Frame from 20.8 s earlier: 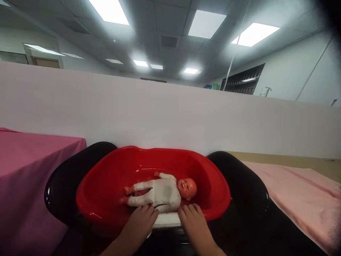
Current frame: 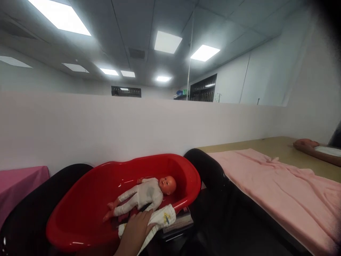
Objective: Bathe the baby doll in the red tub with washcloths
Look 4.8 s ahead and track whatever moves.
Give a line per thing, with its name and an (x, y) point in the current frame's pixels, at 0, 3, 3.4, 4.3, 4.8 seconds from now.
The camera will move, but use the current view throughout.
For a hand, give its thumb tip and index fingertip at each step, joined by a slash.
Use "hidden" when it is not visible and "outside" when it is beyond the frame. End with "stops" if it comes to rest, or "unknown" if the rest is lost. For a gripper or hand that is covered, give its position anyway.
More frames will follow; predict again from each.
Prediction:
white patterned washcloth: (159, 220) (137, 230) (157, 190) stops
left hand: (152, 223)/(152, 211) (133, 224)/(135, 219) (152, 178)/(153, 183) (155, 184)/(155, 182) (155, 186)/(152, 190)

